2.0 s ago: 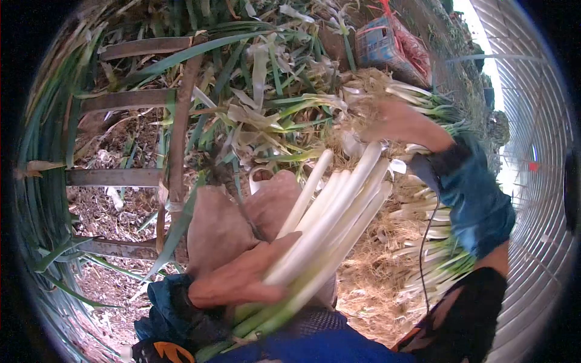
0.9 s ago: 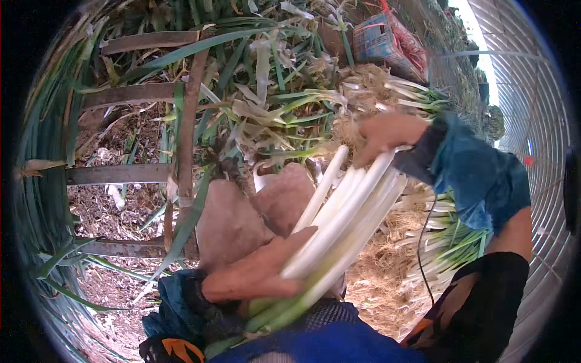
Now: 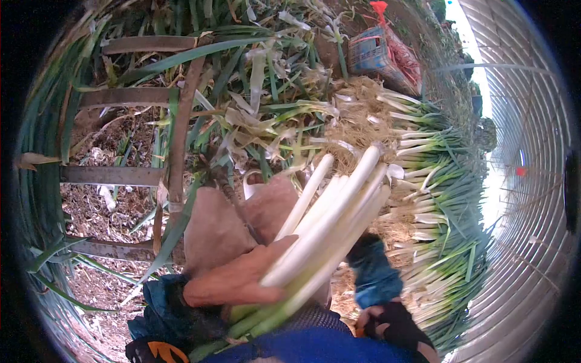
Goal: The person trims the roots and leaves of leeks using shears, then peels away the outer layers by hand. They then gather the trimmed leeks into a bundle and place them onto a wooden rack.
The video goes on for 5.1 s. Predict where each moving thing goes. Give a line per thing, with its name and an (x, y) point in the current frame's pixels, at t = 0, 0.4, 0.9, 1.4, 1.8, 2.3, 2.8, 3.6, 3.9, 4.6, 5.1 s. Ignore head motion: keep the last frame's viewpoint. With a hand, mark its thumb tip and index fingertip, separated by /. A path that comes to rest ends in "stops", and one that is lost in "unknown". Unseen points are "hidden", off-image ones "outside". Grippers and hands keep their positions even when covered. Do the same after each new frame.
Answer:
bunch of peeled leeks: (304, 254) (305, 243) (311, 247) (305, 248) (306, 254) (301, 270) (301, 260) (323, 273) (335, 296) (261, 302) (231, 317)
left hand: (284, 293)/(291, 241) (288, 287)/(290, 233) (289, 291)/(298, 235) (283, 288)/(293, 235) (288, 291)/(296, 232) (290, 299)/(293, 238) (289, 296)/(284, 237) (321, 275)/(316, 243) (365, 343)/(364, 313) (299, 332)/(314, 301) (249, 334)/(266, 298)
right hand: (348, 185)/(362, 174) (356, 166)/(366, 160) (399, 160)/(390, 151) (369, 144)/(363, 131) (395, 106)/(396, 105) (409, 127)/(414, 125) (412, 161)/(415, 153) (325, 240)/(329, 235) (317, 248)/(321, 229) (321, 257)/(318, 237) (316, 337)/(291, 304)

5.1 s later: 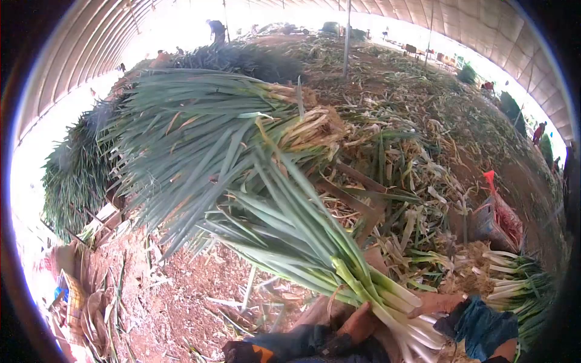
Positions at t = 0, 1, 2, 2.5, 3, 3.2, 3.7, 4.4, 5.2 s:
bunch of peeled leeks: (368, 289) (533, 221) hidden hidden hidden hidden hidden hidden hidden
metal trimming tool with hose: hidden hidden hidden hidden (431, 279) (486, 251) (447, 243) (419, 227) hidden
loose green leek leaf: (349, 268) (349, 268) (349, 268) (349, 268) (387, 218) (433, 156) hidden hidden hidden
left hand: (368, 304)/(385, 299) (525, 212)/(518, 197) (360, 232)/(356, 231) (328, 276)/(321, 254) (384, 193)/(382, 201) (424, 153)/(420, 149) (320, 270)/(320, 266) (321, 266)/(315, 261) outside
right hand: (407, 317)/(400, 299) (534, 266)/(541, 252) (488, 284)/(495, 277) (392, 311)/(389, 311) (436, 281)/(436, 275) (483, 268)/(481, 265) (439, 260)/(434, 262) (421, 255)/(418, 256) (467, 312)/(466, 314)

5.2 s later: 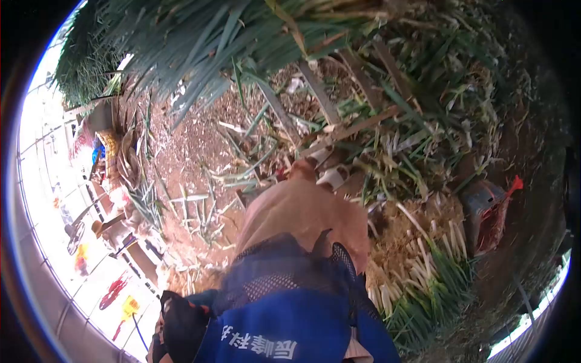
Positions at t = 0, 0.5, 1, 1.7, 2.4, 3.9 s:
metal trimming tool with hose: hidden hidden hidden (426, 136) (216, 74) (302, 8)
left hand: (235, 262)/(232, 261) (241, 199)/(238, 198) (237, 195)/(234, 195) (231, 110)/(232, 93) (225, 52)/(230, 48) outside
right hand: (351, 264)/(351, 263) (378, 221)/(377, 220) (390, 225)/(387, 220) (375, 194)/(379, 187) (198, 114)/(216, 103) (274, 17)/(303, 23)

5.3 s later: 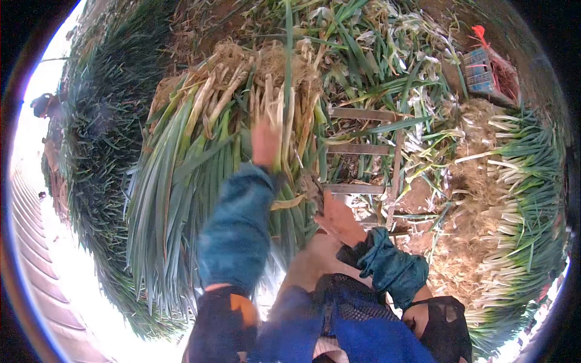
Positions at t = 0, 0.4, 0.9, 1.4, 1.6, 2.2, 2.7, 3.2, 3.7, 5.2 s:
metal trimming tool with hose: (310, 188) (300, 160) (288, 152) (278, 150) (280, 188) (306, 207) (302, 179) (297, 166) (289, 165) (295, 198)
thin leek: hidden (276, 153) (270, 169) (268, 175) (286, 159) (313, 152) (323, 159) stops
leek: hidden hidden hidden hidden hidden hidden (278, 172) (280, 177) (291, 147) hidden
left hand: (273, 125)/(265, 121) (280, 181)/(274, 177) (278, 209)/(274, 205) (277, 215)/(275, 208) (290, 220)/(287, 211) (298, 176)/(294, 171) (299, 191)/(291, 180) (289, 207)/(280, 200) (301, 196)/(292, 189) (265, 180)/(264, 177)
right hand: (317, 217)/(326, 196) (308, 188)/(317, 172) (297, 179)/(305, 165) (290, 175)/(295, 164) (297, 206)/(304, 192) (320, 228)/(326, 212) (318, 210)/(322, 199) (311, 186)/(316, 175) (302, 188)/(311, 172) (306, 224)/(312, 204)

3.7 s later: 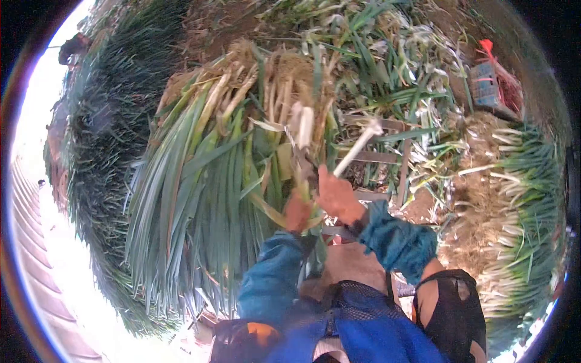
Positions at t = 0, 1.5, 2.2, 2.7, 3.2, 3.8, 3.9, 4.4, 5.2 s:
metal trimming tool with hose: (304, 166) (307, 199) (286, 191) (279, 207) (278, 183) (272, 153) (271, 149) (281, 151) (313, 187)
leek: hidden (268, 155) (265, 182) (254, 201) (253, 204) (257, 209) (258, 208) (268, 208) (317, 167)
left hand: (311, 199)/(302, 192) (277, 180)/(276, 177) (278, 217)/(265, 204) (270, 221)/(255, 207) (269, 233)/(264, 220) (269, 239)/(273, 232) (269, 240)/(274, 233) (276, 244)/(281, 234) (314, 212)/(309, 203)
right hand: (316, 190)/(326, 174) (317, 227)/(324, 206) (298, 218)/(305, 202) (293, 233)/(300, 217) (292, 207)/(297, 196) (290, 175)/(293, 167) (289, 170)/(292, 160) (296, 174)/(302, 160) (331, 207)/(337, 194)

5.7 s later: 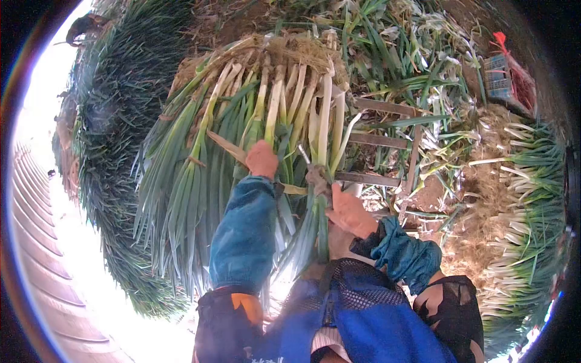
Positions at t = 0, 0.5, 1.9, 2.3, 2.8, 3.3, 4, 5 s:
metal trimming tool with hose: (318, 179) (305, 195) (321, 172) (299, 191) (300, 197) (292, 173) (324, 165) (304, 214)
leek: (270, 132) (280, 169) (313, 171) (313, 171) (313, 171) (313, 171) hidden hidden
leek: (260, 107) (260, 107) (256, 118) (264, 135) (275, 173) (276, 181) (314, 170) hidden
left hand: (268, 155)/(263, 150) (285, 200)/(280, 193) (258, 138)/(257, 134) (270, 160)/(260, 156) (284, 208)/(282, 192) (284, 216)/(280, 197) (308, 202)/(303, 191) (288, 202)/(273, 190)
right hand: (330, 209)/(337, 194) (320, 222)/(326, 203) (332, 198)/(338, 185) (312, 221)/(318, 196) (313, 219)/(319, 202) (310, 190)/(313, 181) (338, 193)/(346, 179) (321, 243)/(329, 215)

